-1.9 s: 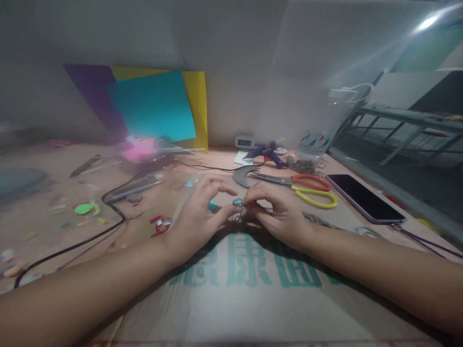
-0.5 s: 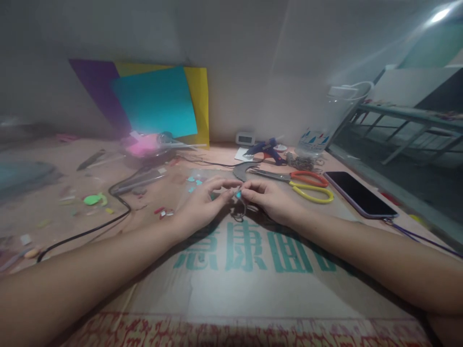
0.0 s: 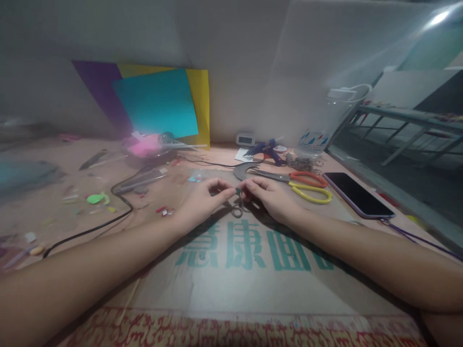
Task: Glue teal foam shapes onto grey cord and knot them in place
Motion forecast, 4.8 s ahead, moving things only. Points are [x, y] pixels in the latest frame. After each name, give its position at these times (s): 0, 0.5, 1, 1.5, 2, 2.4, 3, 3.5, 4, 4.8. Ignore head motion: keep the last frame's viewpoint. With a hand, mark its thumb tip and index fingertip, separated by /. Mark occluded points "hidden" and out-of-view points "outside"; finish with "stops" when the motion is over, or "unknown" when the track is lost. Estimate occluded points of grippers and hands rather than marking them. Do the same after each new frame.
small teal foam shape: [239, 192] [236, 192] [236, 189] [236, 194] [235, 194] [234, 204] hidden hidden [234, 191] [232, 185]
left hand: [237, 190]/[233, 194] [234, 184]/[231, 196] [235, 186]/[233, 190] [234, 190]/[232, 191] [231, 190]/[235, 191] [228, 187]/[230, 183] [232, 197]/[236, 193] [238, 198]/[238, 199] [232, 188]/[231, 186] [233, 185]/[229, 192]
right hand: [242, 183]/[241, 190] [240, 189]/[243, 194] [246, 177]/[242, 192] [238, 193]/[238, 203] [238, 188]/[241, 197] [236, 198]/[234, 196] [235, 206]/[235, 204] [236, 200]/[238, 202] [236, 199]/[236, 204] [241, 199]/[242, 199]

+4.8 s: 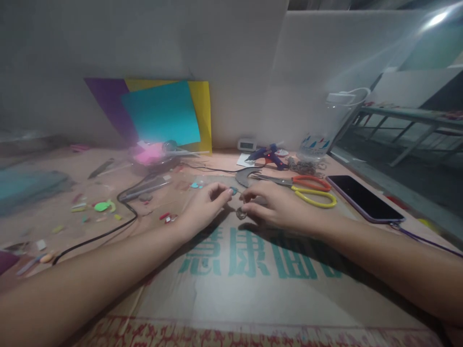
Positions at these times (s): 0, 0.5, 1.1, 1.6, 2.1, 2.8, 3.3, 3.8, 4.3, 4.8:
grey cord: [242, 212] [284, 216] [285, 217] [281, 216] [247, 212] [244, 209] stops
blue hot glue gun: [267, 154] [267, 154] [279, 146] [295, 150] [285, 197] [281, 200] [283, 201] stops
right hand: [243, 205]/[244, 204] [278, 165]/[284, 159] [284, 161]/[286, 150] [282, 164]/[282, 167] [277, 204]/[281, 209] [276, 209]/[279, 210] unknown

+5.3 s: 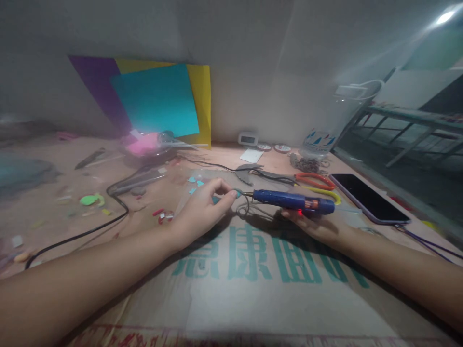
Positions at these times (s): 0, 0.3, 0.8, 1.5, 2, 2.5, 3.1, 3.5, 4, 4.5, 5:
small teal foam shape: [237, 194] [237, 194] [237, 194] [239, 197] [241, 200] [238, 196] [238, 194] [237, 194] [237, 195] [240, 200] [243, 205]
grey cord: [245, 208] [244, 208] [245, 209] [284, 210] [290, 214] [285, 213] [246, 208] [244, 210] [244, 208] [246, 208] [249, 211]
blue hot glue gun: [292, 201] [293, 202] [293, 202] [305, 172] [273, 144] [270, 151] stops
left hand: [236, 193]/[230, 200] [236, 193]/[230, 200] [235, 192]/[230, 199] [236, 195]/[232, 204] [238, 198]/[234, 206] [236, 194]/[232, 202] [235, 191]/[231, 200] [233, 192]/[230, 199] [234, 195]/[230, 202] [237, 199]/[232, 207] [241, 203]/[236, 211]
right hand: [277, 209]/[286, 209] [278, 209]/[287, 209] [277, 209]/[285, 209] [296, 181]/[284, 186] [272, 149]/[271, 151] [273, 161]/[279, 162] [246, 194]/[240, 183] [245, 203]/[240, 189] [243, 204]/[243, 197] [247, 200]/[251, 202] [246, 198]/[250, 201]

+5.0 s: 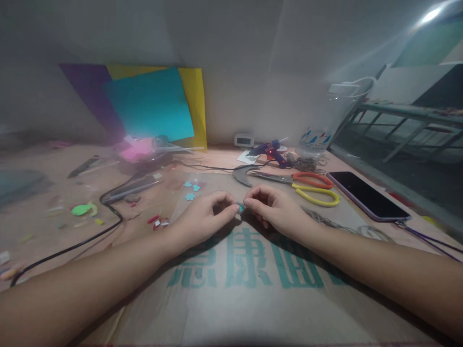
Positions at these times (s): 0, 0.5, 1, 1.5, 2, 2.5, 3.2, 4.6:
right hand: [243, 201]/[247, 204] [244, 199]/[242, 204] [242, 205]/[245, 213] [243, 201]/[247, 209] [245, 193]/[240, 196] [240, 209]/[244, 203] [247, 198]/[243, 207] [252, 200]/[253, 199]

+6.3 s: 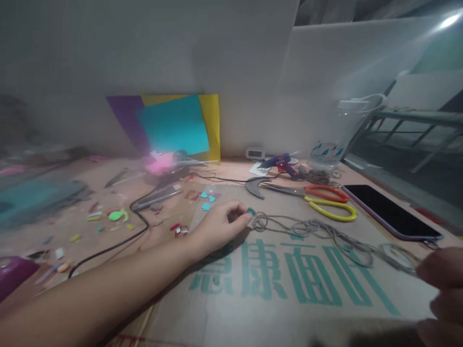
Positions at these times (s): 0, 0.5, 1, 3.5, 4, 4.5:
small teal foam shape: [251, 212] [253, 211] [254, 210] [248, 191] [215, 156] [237, 183]
grey cord: [304, 229] [262, 222] [263, 221] [259, 219] [253, 214] [267, 224]
scissors with red and yellow handles: [313, 198] [313, 198] [313, 198] hidden [305, 238] [304, 236]
left hand: [250, 216]/[245, 222] [254, 217]/[250, 219] [254, 217]/[251, 219] [247, 195]/[248, 204] [219, 159]/[217, 172] [240, 190]/[233, 200]

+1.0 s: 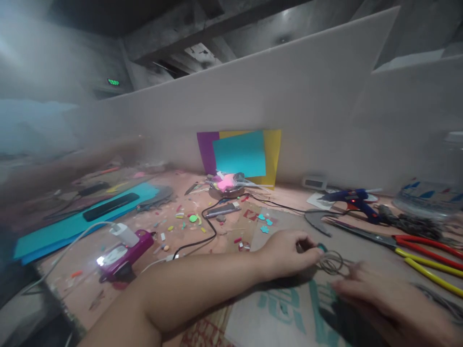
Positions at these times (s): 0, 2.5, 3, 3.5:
small teal foam shape: [322, 248] [316, 225] [290, 187] [315, 216]
grey cord: [334, 263] [332, 260] [332, 251] [354, 267]
scissors with red and yellow handles: [405, 250] hidden [408, 305] [406, 303]
left hand: [323, 256]/[317, 257] [316, 228]/[314, 238] [294, 190]/[290, 201] [318, 223]/[310, 231]

